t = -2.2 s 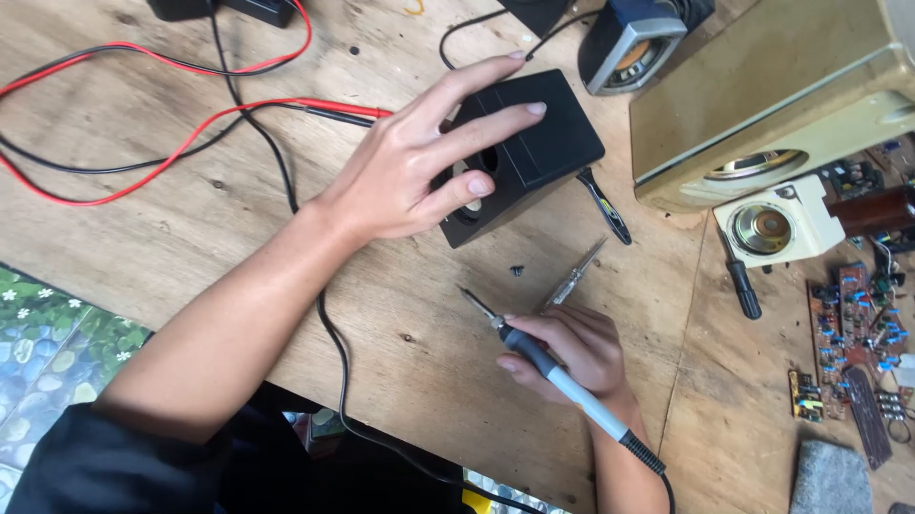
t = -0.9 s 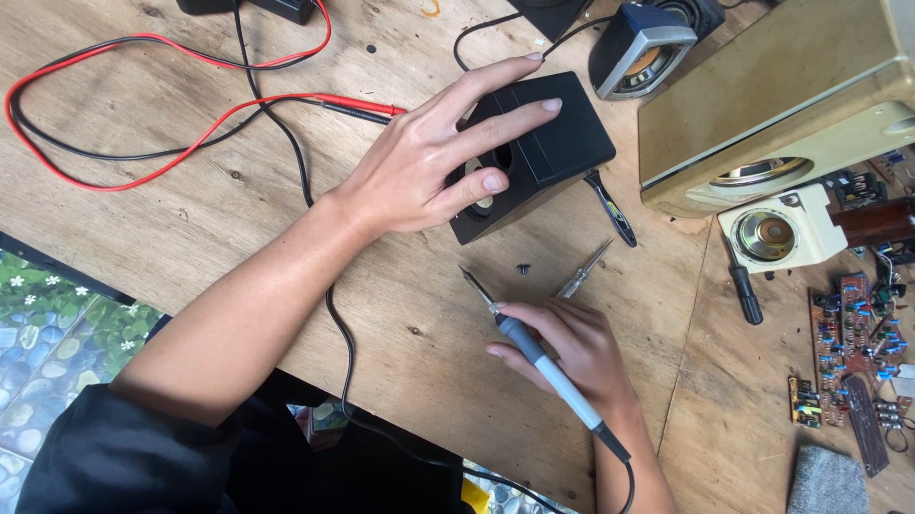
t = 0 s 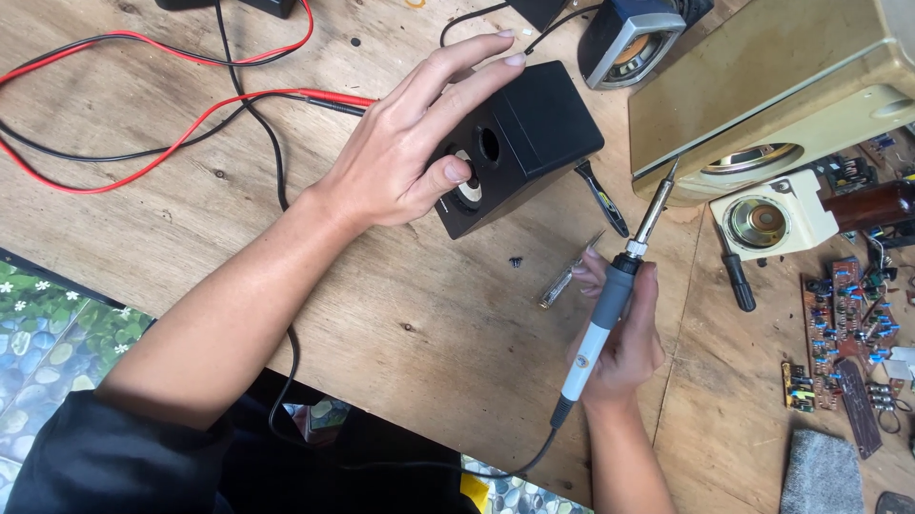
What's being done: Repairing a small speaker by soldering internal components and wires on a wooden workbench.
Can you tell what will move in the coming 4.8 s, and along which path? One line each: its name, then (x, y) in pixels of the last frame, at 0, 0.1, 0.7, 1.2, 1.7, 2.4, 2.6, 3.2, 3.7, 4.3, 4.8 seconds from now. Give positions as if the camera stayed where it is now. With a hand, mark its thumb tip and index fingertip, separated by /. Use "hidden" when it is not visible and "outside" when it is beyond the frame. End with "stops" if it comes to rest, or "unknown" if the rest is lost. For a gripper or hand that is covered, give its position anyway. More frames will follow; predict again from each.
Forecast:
blue-grey soldering iron: (603, 314) (601, 312) (615, 310) (604, 268) (661, 267) (493, 299) (486, 304) (483, 304) (468, 294) (462, 297) (472, 296)
left hand: (460, 171)/(514, 65) (461, 173)/(515, 67) (466, 171)/(517, 67) (467, 172)/(516, 64) (462, 170)/(496, 44) (425, 152)/(453, 12) (471, 160)/(501, 61) (474, 161)/(508, 77) (466, 158)/(505, 79) stops
right hand: (597, 298)/(649, 274) (607, 311)/(643, 269) (617, 361)/(674, 270) (576, 283)/(649, 241) (650, 292)/(678, 255) (509, 318)/(504, 299) (503, 324)/(499, 301) (498, 325)/(490, 298) (478, 320)/(485, 298) (485, 337)/(490, 324) (489, 330)/(489, 301)

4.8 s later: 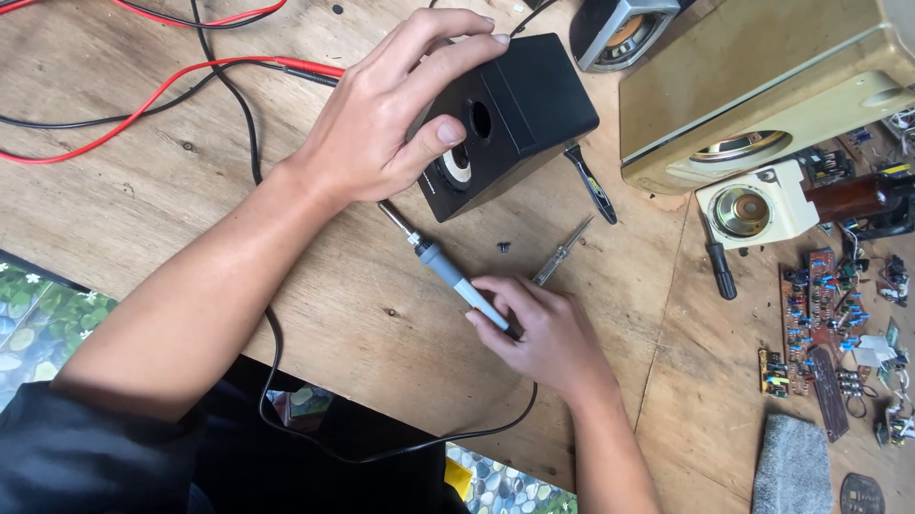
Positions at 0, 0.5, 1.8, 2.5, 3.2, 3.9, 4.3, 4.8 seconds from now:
left hand: (453, 131)/(497, 48) (450, 131)/(497, 44) (435, 113)/(501, 51) stops

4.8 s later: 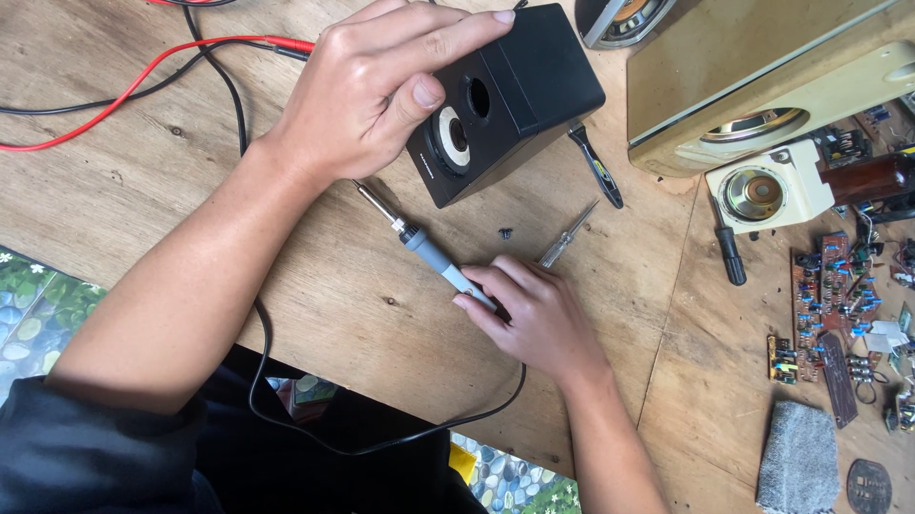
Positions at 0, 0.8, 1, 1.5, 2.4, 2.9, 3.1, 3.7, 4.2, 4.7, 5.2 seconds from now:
small black speaker cabinet: (540, 93) (540, 93) (540, 93) (540, 93) (540, 93) (540, 93) (540, 93) (531, 100) (527, 101) (656, 108) (520, 52)
black speaker front panel with driver: (463, 121) (463, 121) (463, 121) (463, 121) (463, 121) (463, 121) (463, 121) (469, 140) (482, 164) (568, 130) (430, 23)
left hand: (430, 94)/(503, 23) (431, 92)/(502, 24) (429, 94)/(502, 22) (429, 90)/(503, 24) (436, 93)/(505, 22) (441, 94)/(505, 19) (449, 101)/(505, 19) (487, 172)/(493, 15) (452, 176)/(470, 79) (515, 209)/(541, 63) (470, 153)/(479, 71)
right hand: (459, 300)/(465, 277) (458, 300)/(463, 280) (458, 300)/(460, 278) (455, 300)/(459, 277) (462, 322)/(471, 272) (539, 263)/(595, 216) (493, 270)/(557, 199) (485, 245)/(579, 153) (484, 202)/(538, 119) (518, 200)/(643, 158) (512, 261)/(607, 158)

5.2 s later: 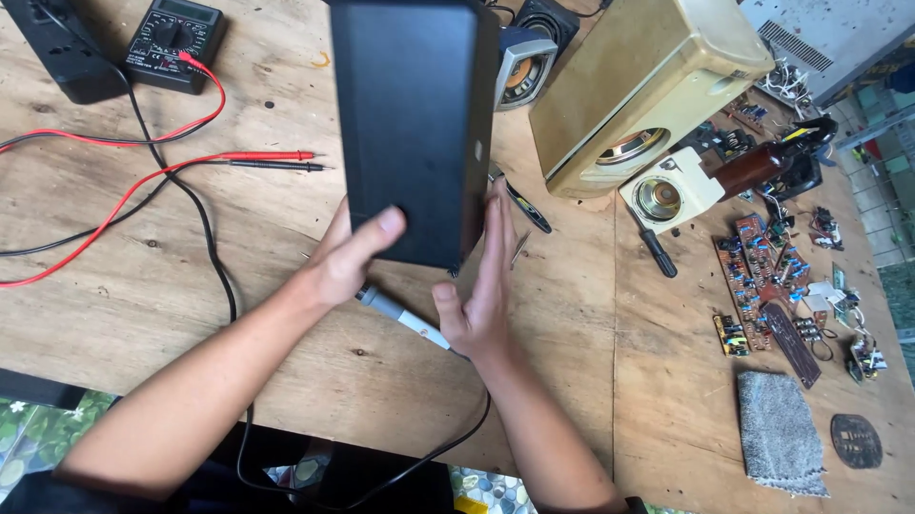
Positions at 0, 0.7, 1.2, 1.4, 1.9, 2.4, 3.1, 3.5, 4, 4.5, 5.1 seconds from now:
small black speaker cabinet: (422, 136) (474, 146) (514, 194) (521, 187) (519, 187) (518, 193) (515, 192) (521, 195) (521, 192) (513, 191) (520, 193)
black speaker front panel with driver: (350, 128) (390, 130) (444, 164) (430, 163) (440, 163) (443, 165) (442, 166) (452, 167) (450, 165) (442, 170) (443, 176)
left hand: (400, 214)/(398, 152) (410, 237)/(366, 90) (430, 254)/(424, 143) (416, 226)/(437, 146) (419, 238)/(432, 141) (429, 243)/(433, 135) (446, 240)/(435, 129) (437, 242)/(440, 131) (446, 239)/(442, 133) (442, 241)/(427, 129) (435, 251)/(443, 163)
right hand: (444, 288)/(499, 198) (464, 292)/(525, 202) (459, 273)/(485, 215) (511, 266)/(516, 216) (501, 256)/(517, 207) (484, 260)/(515, 208) (477, 255)/(519, 204) (482, 258)/(524, 207) (486, 258)/(521, 207) (487, 259)/(518, 208) (503, 264)/(517, 214)

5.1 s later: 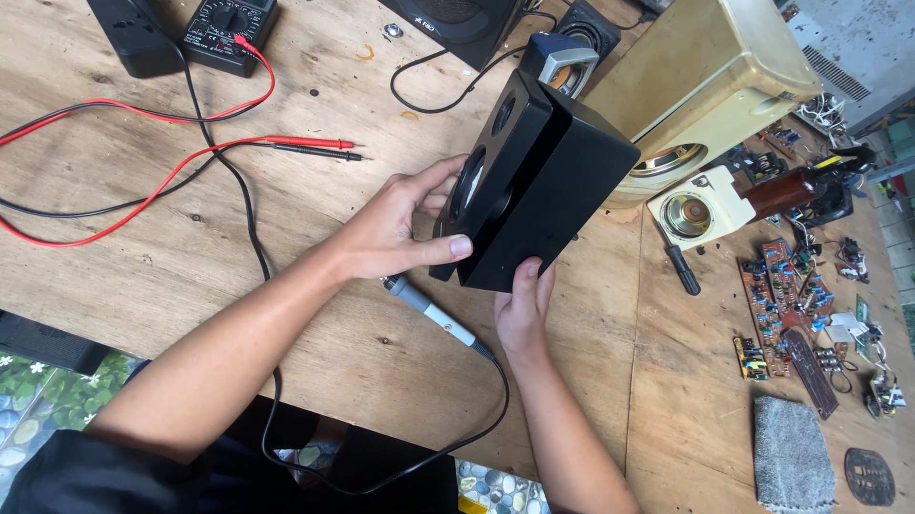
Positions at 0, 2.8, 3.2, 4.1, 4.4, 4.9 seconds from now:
small black speaker cabinet: (555, 196) hidden hidden (549, 197) (547, 194) (534, 196)
left hand: (471, 244)/(485, 159) (463, 261)/(472, 148) (461, 260)/(471, 149) (466, 258)/(468, 151) (466, 254)/(471, 150) (465, 251)/(466, 148)

